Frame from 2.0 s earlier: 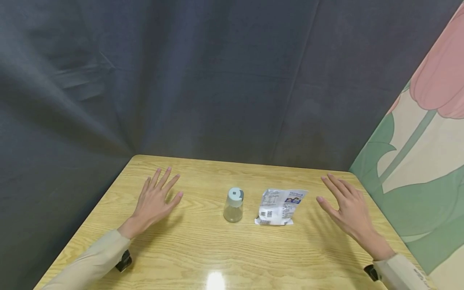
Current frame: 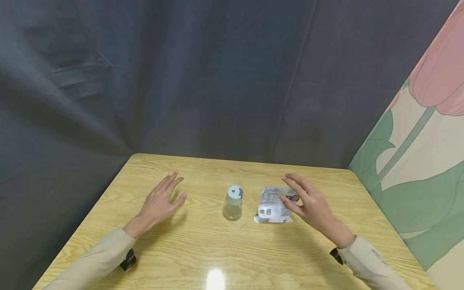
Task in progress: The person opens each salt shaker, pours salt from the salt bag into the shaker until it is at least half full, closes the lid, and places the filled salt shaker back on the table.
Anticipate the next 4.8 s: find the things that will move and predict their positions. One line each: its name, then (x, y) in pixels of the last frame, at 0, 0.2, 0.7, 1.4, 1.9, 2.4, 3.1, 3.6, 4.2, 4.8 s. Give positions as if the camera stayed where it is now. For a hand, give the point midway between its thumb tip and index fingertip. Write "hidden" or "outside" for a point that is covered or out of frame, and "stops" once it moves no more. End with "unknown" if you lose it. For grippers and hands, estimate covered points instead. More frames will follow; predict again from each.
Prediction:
left hand: (190, 186) (191, 187) (193, 188) (198, 190) (203, 191) (207, 192) (217, 197) (225, 202) (236, 210) (243, 210)
right hand: (287, 188) (281, 189) (269, 194) (252, 194) (244, 191) (237, 191) (237, 194) (236, 202) stops

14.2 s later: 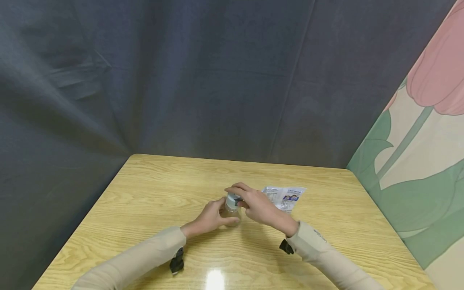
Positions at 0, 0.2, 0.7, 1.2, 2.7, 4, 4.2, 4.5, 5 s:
light blue shaker lid: (233, 201) (234, 201) (236, 203) (240, 205) (253, 228) (253, 234) stops
left hand: (243, 210) (243, 209) (243, 211) (243, 210) (243, 209) (243, 208) (243, 208) (242, 206) (243, 199)
right hand: (238, 196) (239, 197) (239, 201) (242, 205) (254, 230) (253, 239) (253, 239) (252, 235) (254, 227)

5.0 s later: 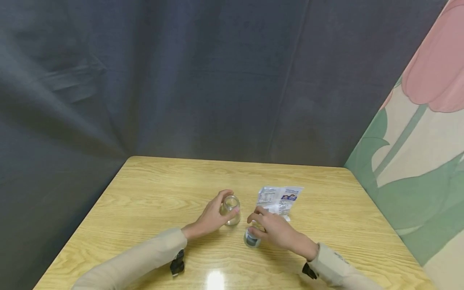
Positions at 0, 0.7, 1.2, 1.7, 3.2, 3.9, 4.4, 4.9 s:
left hand: (241, 199) (245, 195) (253, 194) (262, 193) (266, 197) (268, 201) stops
right hand: (253, 227) (263, 224) (274, 226) (283, 227) (289, 217) (289, 218) (287, 217) (286, 211)

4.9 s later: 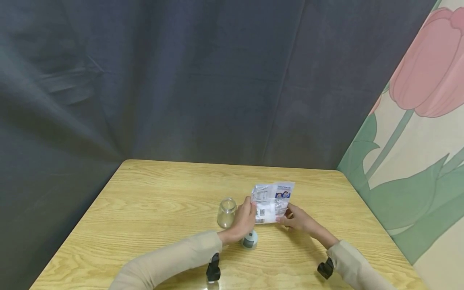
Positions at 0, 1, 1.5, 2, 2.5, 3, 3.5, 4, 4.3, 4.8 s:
white printed salt bag: (271, 202) (270, 189) (269, 187) (270, 184) (270, 183) (269, 182) (269, 184) (268, 185) (266, 185) (263, 186)
left hand: (261, 204) (260, 192) (260, 191) (260, 189) (261, 189) (260, 190) (259, 191) (260, 194) (259, 195) (258, 198)
right hand: (281, 212) (283, 202) (278, 198) (272, 193) stops

